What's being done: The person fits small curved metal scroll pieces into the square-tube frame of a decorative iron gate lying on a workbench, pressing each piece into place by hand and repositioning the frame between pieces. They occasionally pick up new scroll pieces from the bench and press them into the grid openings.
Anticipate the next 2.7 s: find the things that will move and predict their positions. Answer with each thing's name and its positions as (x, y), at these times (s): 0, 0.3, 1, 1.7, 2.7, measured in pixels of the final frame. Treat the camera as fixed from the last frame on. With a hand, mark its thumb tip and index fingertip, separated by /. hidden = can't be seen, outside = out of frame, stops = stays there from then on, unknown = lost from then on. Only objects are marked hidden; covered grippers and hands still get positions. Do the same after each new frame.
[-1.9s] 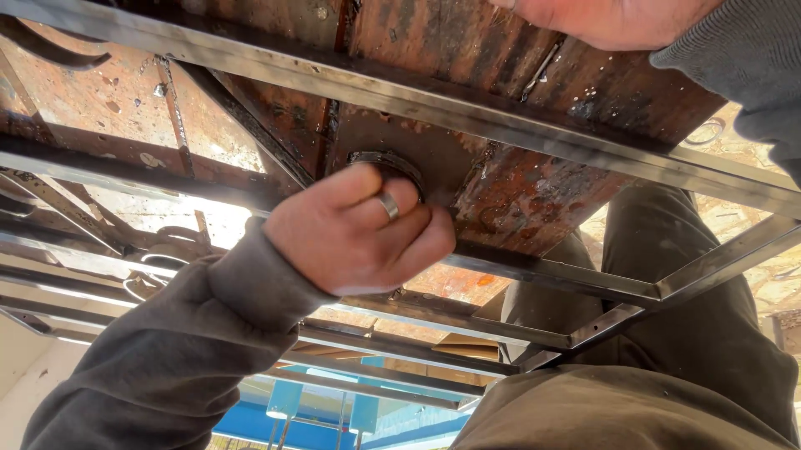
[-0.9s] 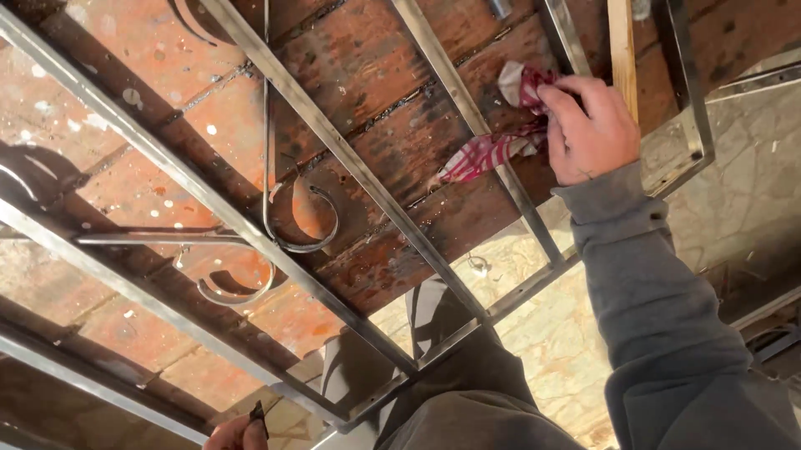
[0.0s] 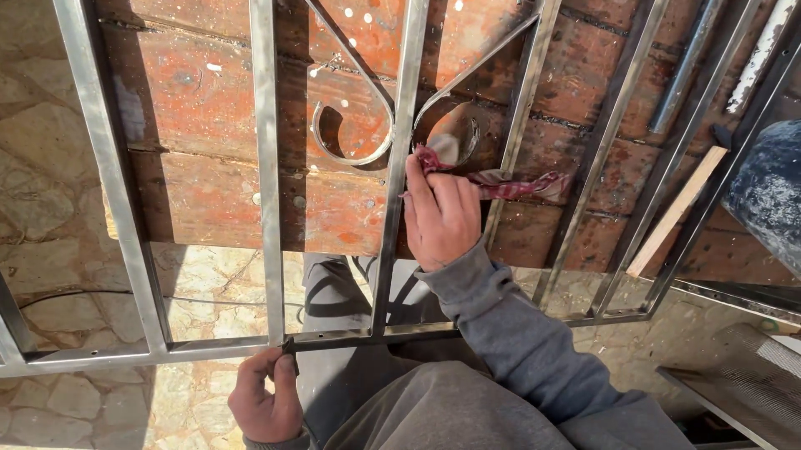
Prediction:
small dark piece of sandpaper: (289, 347) (288, 340) (459, 231) outside hidden
red and white checked rag: (488, 183) (493, 177) (594, 183) stops
left hand: (284, 359)/(279, 353) (283, 346)/(277, 340) (441, 246)/(443, 233) (524, 232)/(531, 222) outside
right hand: (414, 197)/(415, 156) (461, 191)/(450, 164) (549, 258)/(570, 232) outside outside

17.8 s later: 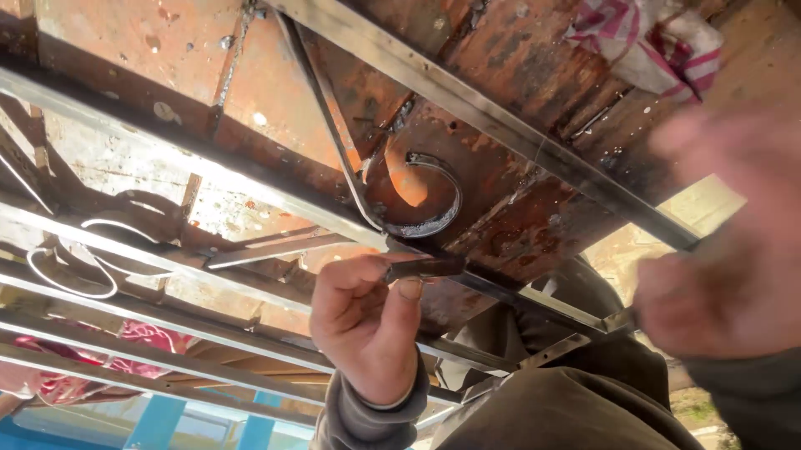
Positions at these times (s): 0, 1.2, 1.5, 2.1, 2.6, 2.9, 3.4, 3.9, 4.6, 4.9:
small dark piece of sandpaper: (423, 267) hidden hidden hidden hidden hidden hidden (415, 199) (408, 212) (409, 210)
left hand: (406, 276)/(390, 266) (417, 231)/(405, 226) (415, 231)/(407, 224) (423, 233)/(414, 225) (416, 230)/(409, 221) (412, 228)/(406, 213) (401, 227)/(394, 209) (383, 241)/(345, 217) (389, 278)/(279, 248) (390, 278)/(276, 245)
right hand: (537, 306)/(545, 224) (438, 223)/(454, 226) (440, 222)/(456, 228) (448, 215)/(466, 224) (437, 219)/(451, 216) (434, 208)/(450, 213) (425, 199)/(433, 195) (438, 207)/(441, 201) (417, 203)/(422, 200) (412, 195)/(423, 194)

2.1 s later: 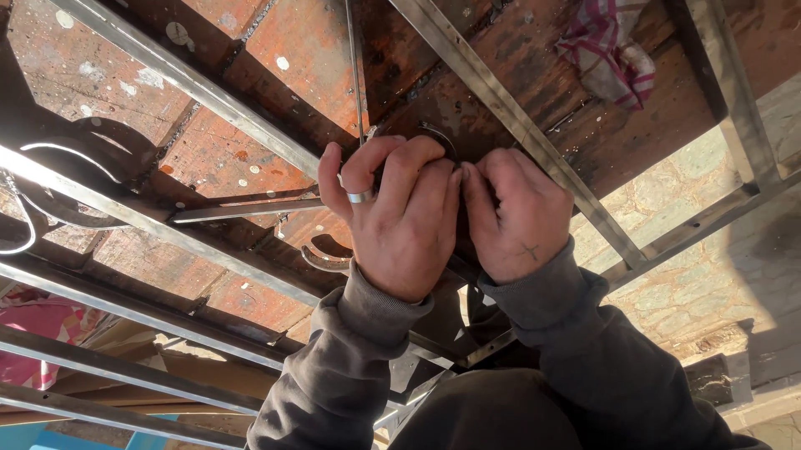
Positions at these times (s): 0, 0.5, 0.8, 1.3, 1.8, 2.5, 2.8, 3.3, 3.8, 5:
small dark piece of sandpaper: hidden hidden hidden hidden (449, 153) (448, 156) (448, 154) (449, 153) (419, 129) (444, 138)
left hand: (448, 183)/(444, 173) (441, 180)/(438, 170) (438, 178)/(437, 161) (430, 175)/(431, 154) (421, 179)/(398, 145) (396, 235)/(297, 187) (398, 234)/(295, 183) (403, 235)/(298, 186) (410, 231)/(305, 185) (408, 224)/(323, 167)
right hand: (465, 175)/(479, 185) (456, 177)/(467, 176) (453, 167)/(465, 174) (451, 154)/(463, 148) (459, 165)/(464, 158) (444, 157)/(450, 154) (441, 149)/(451, 149) (444, 149)/(455, 146) (421, 129)/(425, 121) (427, 131)/(436, 122)

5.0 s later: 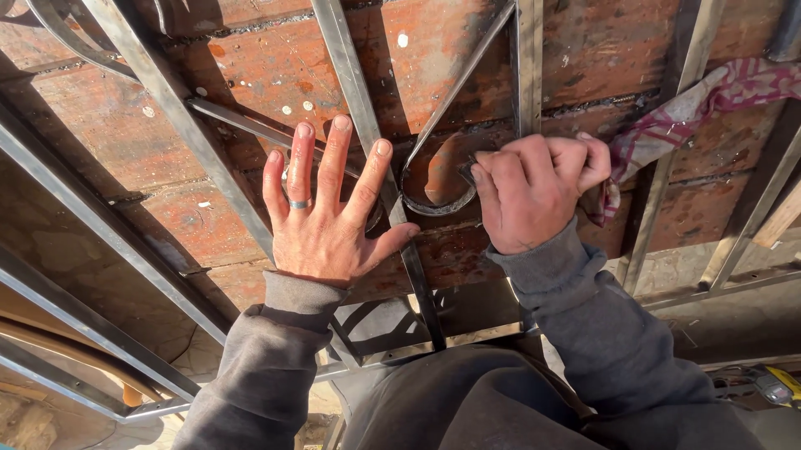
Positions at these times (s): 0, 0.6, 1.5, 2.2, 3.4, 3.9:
small dark piece of sandpaper: (468, 171) (460, 170) (460, 170) (460, 170) (449, 222) (418, 185)
left hand: (416, 225)/(383, 141) (416, 225)/(381, 142) (418, 220)/(382, 136) (415, 222)/(380, 136) (403, 242)/(358, 145) (396, 247)/(348, 143)
right hand: (471, 161)/(483, 158) (478, 149)/(501, 84) (476, 157)/(496, 98) (465, 174)/(495, 113) (450, 235)/(462, 233) (405, 199)/(415, 184)

